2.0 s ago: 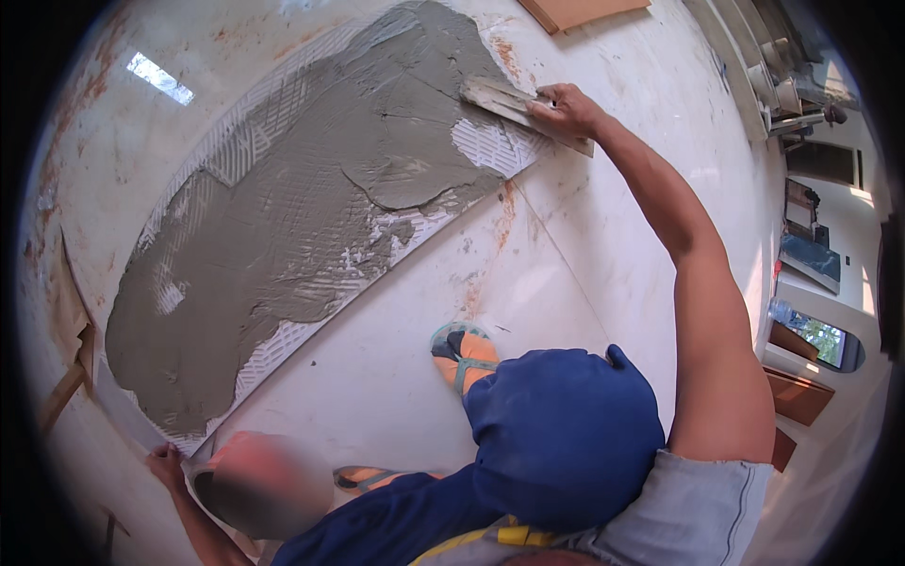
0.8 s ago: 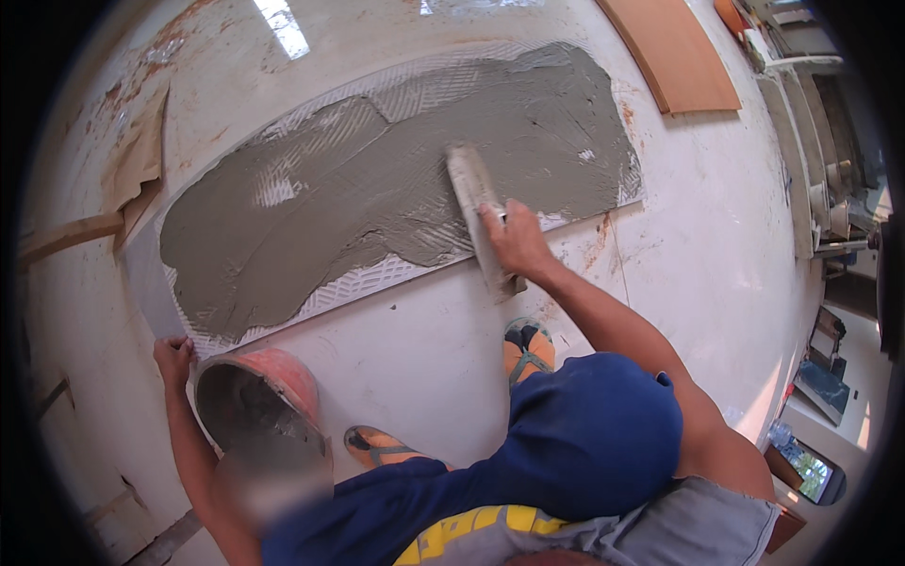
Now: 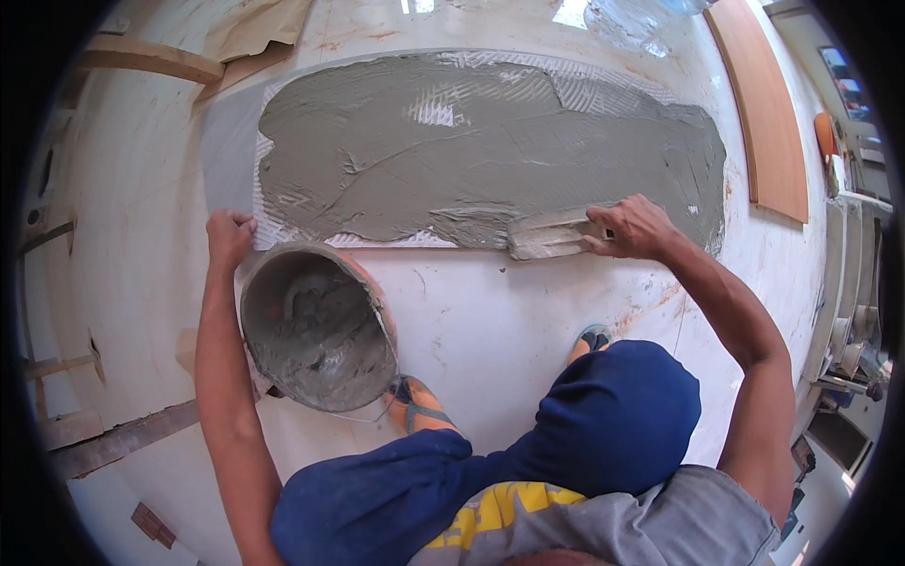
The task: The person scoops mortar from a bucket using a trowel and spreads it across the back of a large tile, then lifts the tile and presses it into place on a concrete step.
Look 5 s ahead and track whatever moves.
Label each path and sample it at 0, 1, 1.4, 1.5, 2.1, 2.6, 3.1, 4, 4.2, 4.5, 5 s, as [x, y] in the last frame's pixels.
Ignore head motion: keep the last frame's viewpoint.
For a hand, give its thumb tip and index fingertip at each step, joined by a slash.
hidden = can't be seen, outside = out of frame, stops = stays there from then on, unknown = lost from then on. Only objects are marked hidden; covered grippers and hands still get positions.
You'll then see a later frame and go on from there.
metal plastering trowel: [568, 235] [479, 189] [392, 325] [400, 332] [424, 379] [483, 344] [549, 158] [568, 117] [647, 146] [640, 167] [380, 203]
red mortar bucket: [320, 325] [320, 325] [335, 324] [340, 331] [364, 332] [381, 297] [332, 318] [319, 329] [321, 329] [322, 333] [328, 331]
left hand: [252, 222]/[247, 221] [252, 218]/[251, 224] [252, 287]/[259, 311] [259, 294]/[265, 318] [306, 276]/[292, 298] [323, 213]/[313, 245] [253, 277]/[260, 295] [240, 287]/[245, 310] [244, 287]/[246, 310] [244, 289]/[246, 313] [249, 294]/[252, 318]
right hand: [579, 242]/[593, 225] [486, 161]/[507, 181] [361, 303]/[412, 269] [363, 313]/[414, 291] [393, 366]/[439, 356] [439, 329]/[467, 337] [549, 155]/[573, 159] [571, 114]/[590, 117] [652, 134]/[665, 144] [648, 150]/[656, 169] [385, 201]/[407, 192]

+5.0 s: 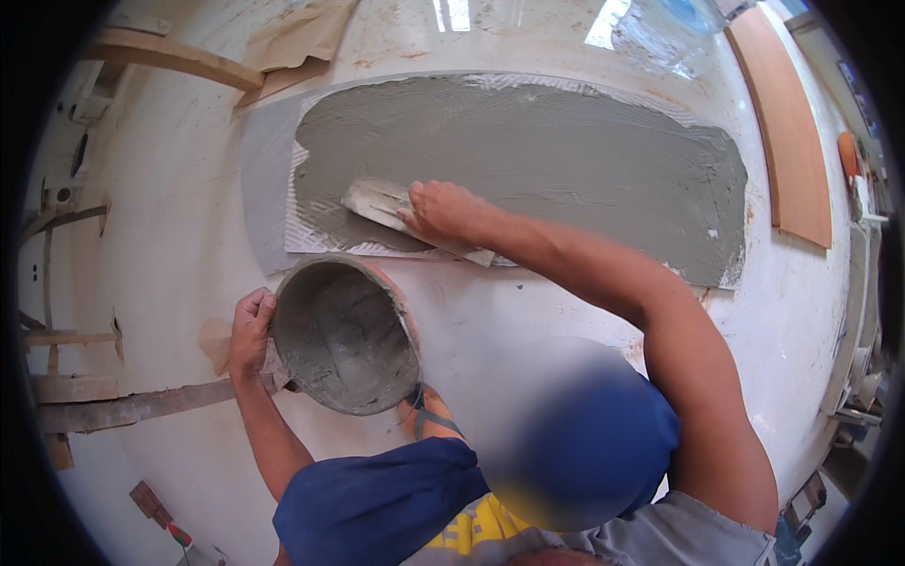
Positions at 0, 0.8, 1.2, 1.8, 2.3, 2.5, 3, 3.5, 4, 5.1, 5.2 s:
metal plastering trowel: [403, 216] [425, 113] [580, 140] [723, 211] [627, 264] [660, 292] [724, 240] [741, 205] [709, 172] [701, 187] [669, 174]
red mortar bucket: [346, 334] [357, 363] [340, 372] [326, 358] [322, 353] [327, 350] [323, 350] [319, 354] [316, 354] [341, 362] [345, 365]
left hand: [273, 293]/[274, 316] [268, 330]/[272, 354] [268, 336]/[272, 358] [273, 333]/[282, 346] [269, 333]/[283, 338] [271, 332]/[284, 341] [270, 333]/[283, 337] [265, 333]/[278, 333] [266, 334]/[280, 334] [282, 333]/[282, 353] [282, 334]/[282, 355]
right hand: [407, 215]/[430, 207] [429, 112]/[449, 110] [581, 131]/[598, 136] [727, 190]/[736, 206] [639, 269]/[652, 271] [668, 299]/[680, 303] [734, 224]/[737, 244] [749, 188]/[746, 205] [717, 154]/[718, 168] [703, 163]/[711, 182] [673, 154]/[683, 173]

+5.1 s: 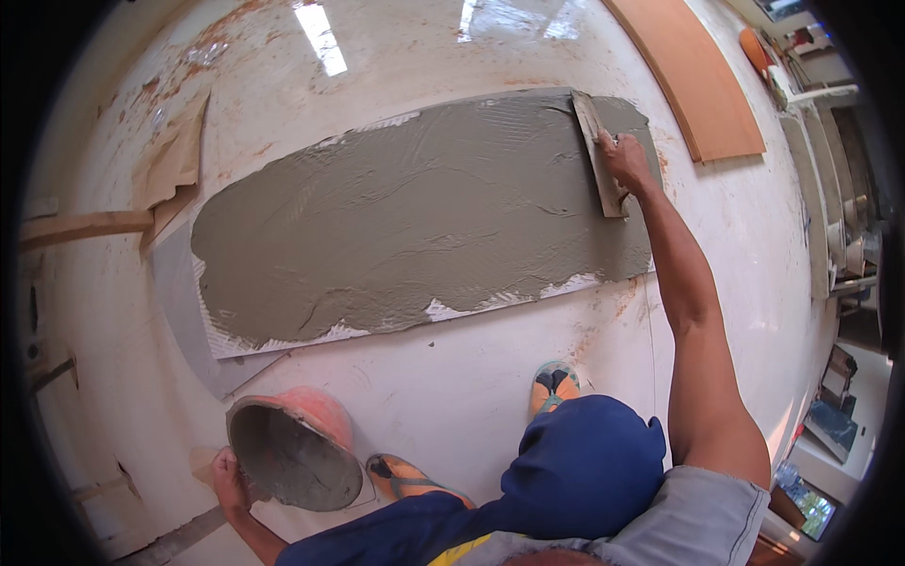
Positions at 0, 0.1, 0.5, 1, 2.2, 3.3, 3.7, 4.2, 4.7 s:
metal plastering trowel: [598, 156] [557, 153] [311, 235] [437, 287] [260, 431] [293, 330] [274, 505] [382, 370] [272, 406]
red mortar bucket: [294, 447] [297, 450] [302, 445] [303, 444] [288, 451] [278, 444] [264, 432] [276, 446] [279, 440]
left hand: [229, 450]/[238, 465] [228, 451]/[239, 467] [231, 447]/[243, 464] [233, 447]/[246, 463] [218, 384]/[227, 401] [221, 378]/[221, 395] [219, 379]/[226, 395] [220, 383]/[223, 399] [207, 391]/[218, 409]
right hand: [594, 129]/[609, 145] [556, 132]/[573, 147] [297, 228]/[327, 221] [436, 292]/[444, 265] [268, 436]/[267, 400] [282, 325]/[281, 352] [290, 513]/[286, 489] [396, 389]/[411, 353] [277, 424]/[277, 387]

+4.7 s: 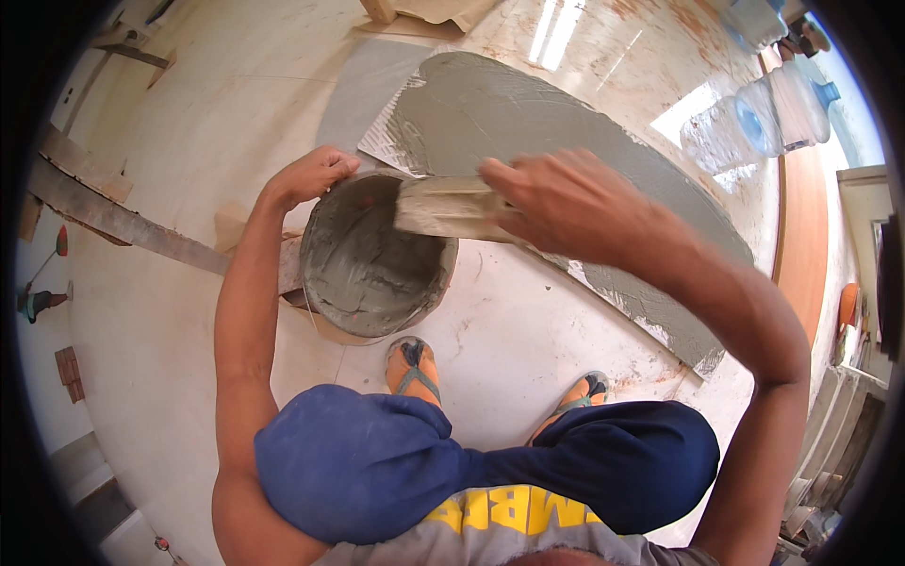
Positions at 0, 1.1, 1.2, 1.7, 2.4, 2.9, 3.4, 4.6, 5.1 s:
metal plastering trowel: [474, 209] [442, 216] [418, 224] [401, 252] stops
large mortar-coated tile: [566, 170] [566, 170] [566, 170] [566, 170] [566, 170] [566, 170] [651, 236] [669, 230] [684, 239]
left hand: [359, 163]/[346, 186] [316, 149]/[322, 174] [307, 150]/[311, 169] [312, 112]/[313, 124] [532, 307]/[523, 299] [546, 282]/[547, 290] [551, 268]/[549, 270] [567, 267]/[570, 261] [577, 267]/[579, 263]
right hand: [491, 217]/[519, 198] [386, 255]/[389, 255] [368, 267]/[368, 265] [663, 232]/[668, 242] [719, 360]/[706, 365] [725, 355]/[696, 363] [723, 357]/[694, 367] [729, 367]/[704, 384] [731, 376]/[706, 387]

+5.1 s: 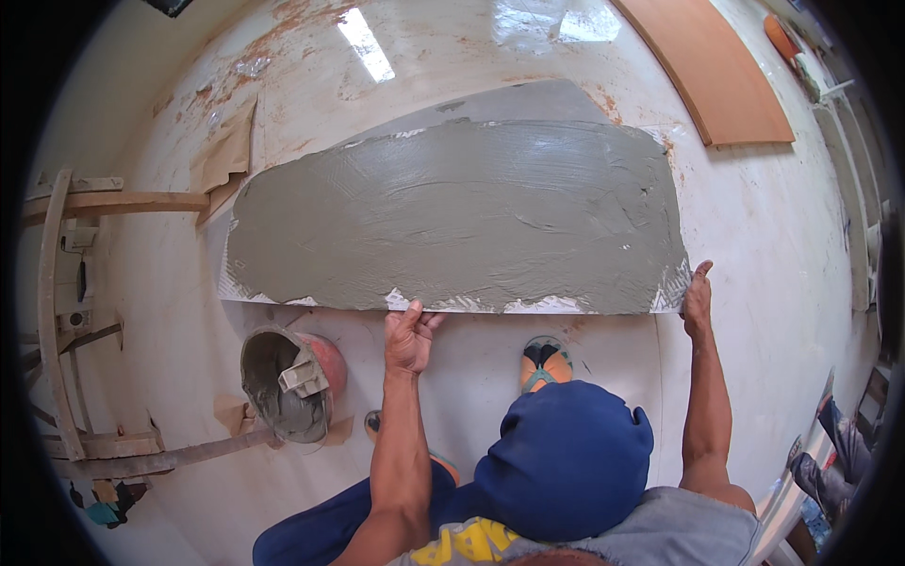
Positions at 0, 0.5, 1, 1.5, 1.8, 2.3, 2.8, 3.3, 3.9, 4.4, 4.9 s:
large mortar-coated tile: [455, 219] [456, 233] [459, 239] [461, 218] [459, 216] [437, 207] [437, 219] [455, 240] [475, 256] [457, 276] [474, 267]
left hand: [417, 302]/[421, 295] [405, 304]/[415, 302] [413, 297]/[414, 293] [388, 279]/[389, 271] [399, 273]/[402, 261] [403, 252]/[407, 246] [401, 249]/[409, 245] [388, 276]/[394, 273] [376, 297]/[376, 291] [377, 314]/[386, 307] [401, 296]/[416, 292]
right hand: [707, 259]/[686, 288] [716, 262]/[701, 300] [705, 267]/[695, 310] [707, 247]/[687, 286] [724, 245]/[714, 270] [490, 307]/[502, 278] [453, 269]/[453, 258] [646, 190]/[653, 202] [695, 278]/[683, 305] [708, 311]/[704, 334] [749, 318]/[743, 344]

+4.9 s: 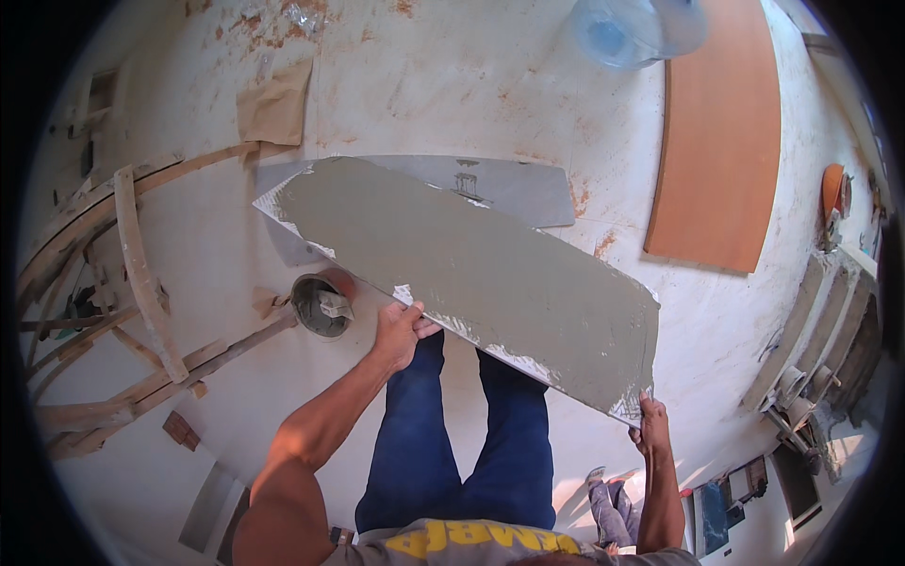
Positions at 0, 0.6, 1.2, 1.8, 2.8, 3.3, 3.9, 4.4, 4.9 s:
large mortar-coated tile: [474, 280] [500, 273] [522, 294] [508, 228] [334, 137] [82, 371] [95, 465] [76, 424] [99, 430]
left hand: [422, 301]/[431, 298] [435, 295]/[449, 295] [429, 270]/[444, 270] [373, 228]/[385, 222] [375, 257]/[395, 269] [108, 288]/[120, 295] unknown
right hand: [645, 391]/[635, 404] [670, 432]/[664, 449] [703, 493]/[686, 517] unknown

